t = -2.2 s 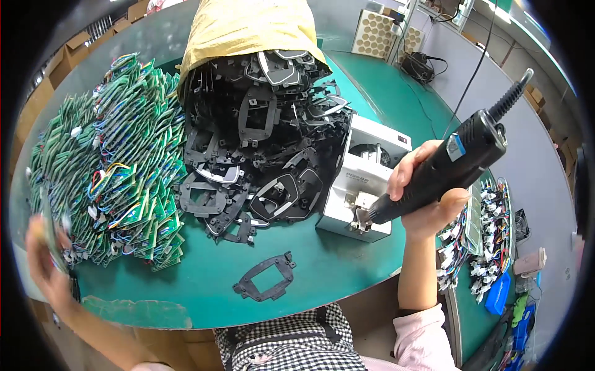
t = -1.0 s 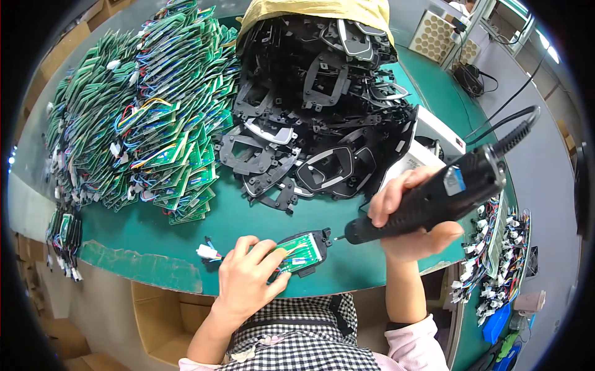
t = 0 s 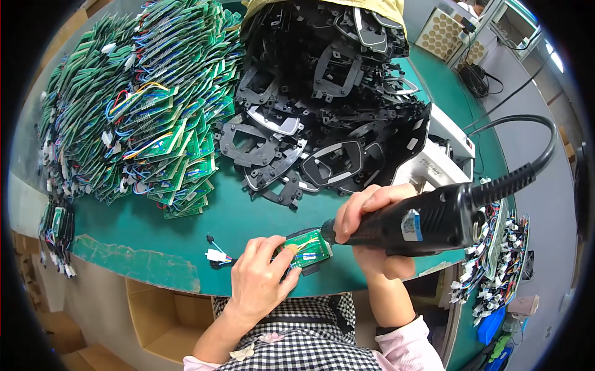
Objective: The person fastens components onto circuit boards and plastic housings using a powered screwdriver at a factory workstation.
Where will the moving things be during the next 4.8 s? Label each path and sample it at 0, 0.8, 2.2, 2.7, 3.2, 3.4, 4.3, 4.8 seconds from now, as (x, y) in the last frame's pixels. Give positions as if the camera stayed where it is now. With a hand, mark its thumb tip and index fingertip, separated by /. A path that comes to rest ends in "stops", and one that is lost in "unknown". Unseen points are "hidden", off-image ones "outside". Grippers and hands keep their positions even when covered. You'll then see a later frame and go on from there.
black electric screwdriver: (409, 224) (506, 188) (440, 246) (442, 255) (435, 260) (420, 289) (505, 186) (400, 257)
green circuit board with wires: (305, 249) (322, 252) (321, 249) (321, 250) (321, 250) (322, 248) (319, 251) (312, 248)
black plastic housing frame: (309, 251) (334, 257) (330, 255) (329, 256) (329, 256) (329, 255) (333, 259) (314, 254)
left hand: (295, 269)/(292, 250) (308, 273)/(305, 256) (307, 270)/(307, 253) (307, 271)/(306, 254) (307, 270)/(307, 253) (308, 270)/(309, 253) (295, 274)/(302, 259) (299, 261)/(303, 254)
right hand: (408, 294)/(369, 204) (530, 222)/(488, 164) (447, 301)/(402, 224) (449, 310)/(413, 228) (436, 312)/(406, 232) (398, 305)/(381, 256) (524, 227)/(482, 164) (422, 315)/(360, 232)

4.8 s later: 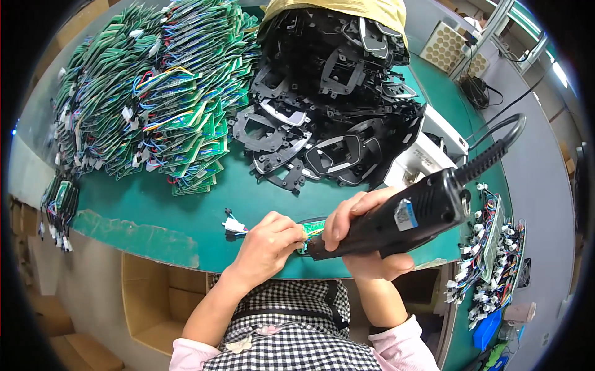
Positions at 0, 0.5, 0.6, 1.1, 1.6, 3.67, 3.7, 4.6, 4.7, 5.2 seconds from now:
black electric screwdriver: (395, 221) (348, 262) (349, 255) (381, 251) (367, 274) (502, 184) (495, 178) (362, 183) (360, 182) (341, 173)
green circuit board with wires: (311, 232) (314, 231) (315, 231) (317, 231) (316, 232) (320, 237) (320, 236) (314, 244) (317, 245) (329, 235)
black plastic housing frame: (314, 232) (317, 230) (317, 230) (320, 228) (321, 229) (323, 240) (323, 238) (318, 252) (321, 253) (332, 239)
left hand: (299, 245)/(303, 237) (298, 244)/(305, 234) (296, 244)/(302, 234) (300, 242)/(303, 237) (302, 242)/(303, 237) (304, 260)/(304, 245) (302, 259)/(302, 243) (301, 259)/(305, 247) (302, 258)/(307, 247) (315, 250)/(313, 245)
right hand: (419, 276)/(358, 202) (325, 304)/(308, 240) (335, 310)/(307, 243) (375, 315)/(359, 233) (350, 338)/(353, 240) (509, 211)/(494, 155) (507, 201)/(487, 149) (354, 224)/(332, 173) (344, 221)/(323, 176) (329, 169)/(317, 153)

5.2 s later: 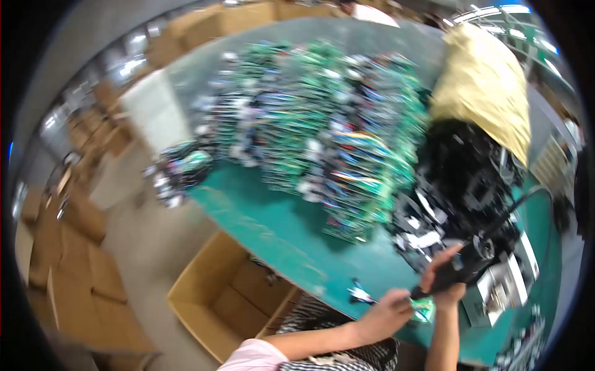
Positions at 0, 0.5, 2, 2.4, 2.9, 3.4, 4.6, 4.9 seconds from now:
black electric screwdriver: (456, 269) (524, 304) (508, 326) (504, 336) (501, 329) (525, 326) (525, 311) (519, 306)
green circuit board with wires: (419, 309) (183, 163) (192, 165) stops
black plastic housing frame: (419, 313) (189, 168) hidden hidden hidden hidden hidden hidden
black plastic housing frame: (447, 252) (447, 252) (447, 252) (433, 254) (410, 310) stops
green circuit board with wires: hidden hidden hidden hidden hidden hidden (331, 112) (367, 271)
left hand: (403, 317)/(404, 313) (185, 180)/(182, 170) (412, 257)/(422, 234) (427, 256)/(439, 253) (400, 298)/(413, 301) (330, 150)/(339, 134) (317, 119)/(314, 114) (354, 270)/(360, 268)
right hand: (454, 265)/(443, 248) (535, 322)/(521, 286) (519, 342)/(505, 315) (518, 347)/(506, 326) (517, 336)/(504, 317) unknown

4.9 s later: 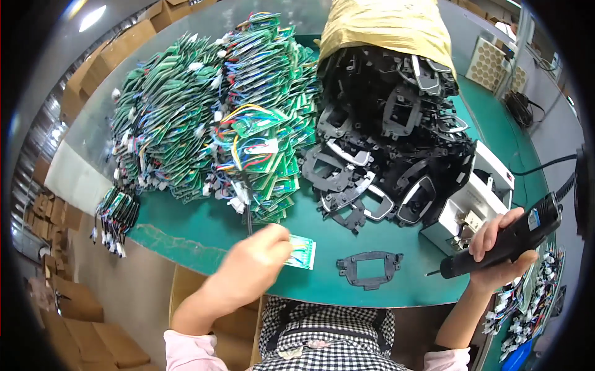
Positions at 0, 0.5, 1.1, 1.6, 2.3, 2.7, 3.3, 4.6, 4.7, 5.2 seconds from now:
black electric screwdriver: (507, 241) (504, 251) (500, 253) (486, 238) (468, 230) (462, 234) (531, 208) (532, 214) (521, 225) (446, 276)
black plastic housing frame: (370, 269) (370, 269) (370, 269) (370, 269) (376, 271) (376, 270) (386, 273) (387, 273) (384, 272) (381, 263)
green circuit board with wires: (296, 251) (298, 248) (43, 141) (361, 275) (374, 270) (374, 268) (383, 271) (384, 270) (381, 270) (379, 265)
left hand: (281, 255)/(284, 252) (283, 253)/(289, 246) (50, 146)/(45, 134) (346, 292)/(354, 273) (364, 284)/(371, 267) (363, 286)/(370, 267) (370, 287)/(370, 270) (364, 285)/(370, 272) (363, 278)/(367, 269) (368, 271)/(371, 265)
right hand: (537, 259)/(508, 222) (530, 261)/(504, 230) (520, 259)/(501, 217) (499, 269)/(468, 218) (471, 261)/(446, 214) (457, 270)/(429, 222) (540, 235)/(515, 193) (542, 245)/(518, 196) (538, 257)/(504, 206) (447, 334)/(420, 259)

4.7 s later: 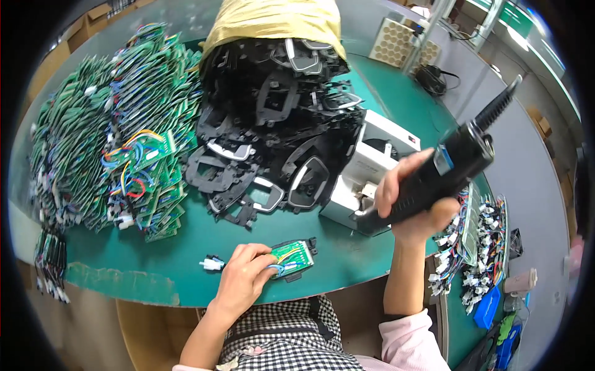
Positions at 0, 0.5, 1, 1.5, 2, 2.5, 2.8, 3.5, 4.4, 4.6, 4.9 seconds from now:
black electric screwdriver: (430, 181) (336, 256) (301, 290) (259, 292) (438, 178) (336, 195) (326, 197) (298, 220) (369, 228) (388, 229) (416, 231)
black plastic housing frame: (292, 260) (289, 251) (301, 251) (313, 252) (297, 262) (295, 271) (296, 270) (302, 263) (35, 231) hidden hidden
green circuit board with wires: (289, 258) (285, 254) (296, 254) (307, 255) (292, 260) (293, 265) (293, 265) (297, 262) (33, 228) (44, 231) hidden
left hand: (273, 270)/(273, 260) (276, 262)/(277, 255) (276, 261)/(279, 254) (281, 271)/(275, 247) (284, 281)/(279, 263) (282, 283)/(281, 268) (279, 280)/(283, 269) (283, 276)/(282, 268) (35, 240)/(30, 230) (43, 241)/(39, 234) (31, 256)/(25, 245)
right hand: (462, 213)/(405, 165) (356, 322)/(304, 241) (266, 313)/(264, 284) (282, 341)/(248, 280) (470, 210)/(414, 162) (349, 242)/(299, 192) (322, 244)/(291, 211) (255, 246)/(262, 230) unknown

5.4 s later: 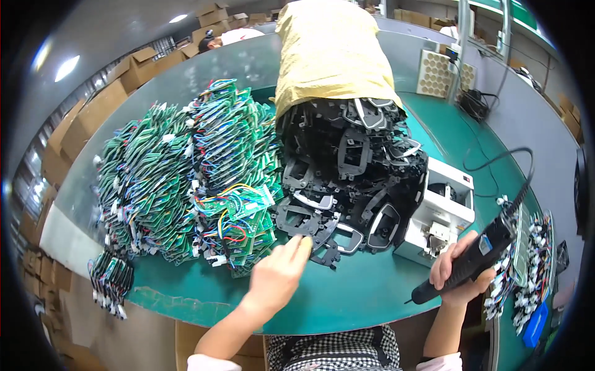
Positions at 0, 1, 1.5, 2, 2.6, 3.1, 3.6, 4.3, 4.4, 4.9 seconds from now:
black electric screwdriver: (470, 260) (503, 232) (495, 200) (484, 213) (443, 244) (427, 242) (413, 240) (493, 214) (481, 198) (438, 257)
black plastic housing frame: (299, 221) (299, 221) (299, 221) (299, 221) (299, 221) (353, 298) (353, 299) (364, 298) stops
green circuit board with wires: (251, 202) (251, 202) (245, 201) (272, 260) (299, 305) (347, 298) (349, 297) (362, 296) stops
left hand: (293, 257)/(302, 238) (242, 225)/(238, 184) (221, 206)/(217, 196) (224, 249)/(228, 241) (299, 325)/(280, 306) (334, 315)/(334, 295) (337, 313)/(336, 293) (349, 315)/(347, 299) stops
right hand: (497, 275)/(461, 251) (533, 243)/(501, 214) (519, 218)/(481, 188) (512, 224)/(475, 198) (477, 260)/(433, 230) (445, 268)/(405, 232) (420, 266)/(389, 235) (487, 251)/(456, 208) (498, 220)/(466, 191) (458, 280)/(419, 249)

